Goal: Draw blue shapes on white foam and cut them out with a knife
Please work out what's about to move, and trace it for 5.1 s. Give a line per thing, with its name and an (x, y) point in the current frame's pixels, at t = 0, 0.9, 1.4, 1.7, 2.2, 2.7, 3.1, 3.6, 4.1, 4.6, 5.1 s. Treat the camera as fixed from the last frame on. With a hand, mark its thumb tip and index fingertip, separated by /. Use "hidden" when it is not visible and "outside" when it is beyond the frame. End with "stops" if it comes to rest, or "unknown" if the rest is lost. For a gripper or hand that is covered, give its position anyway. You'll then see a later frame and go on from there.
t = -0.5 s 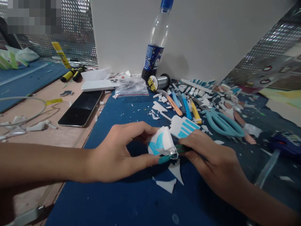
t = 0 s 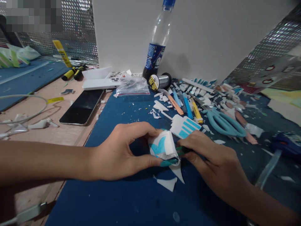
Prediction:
white foam piece with blue shapes: (163, 146) (164, 150) (165, 153) (165, 154) (167, 154) (164, 153) (163, 152) (165, 154) (164, 151) (164, 153) (164, 156)
left hand: (165, 162)/(160, 142) (164, 163)/(160, 147) (165, 166)/(161, 150) (167, 168)/(161, 153) (166, 168)/(163, 151) (162, 163)/(168, 146) (166, 163)/(164, 146) (169, 168)/(160, 153) (163, 165)/(163, 147) (168, 167)/(156, 154) (168, 170)/(154, 157)

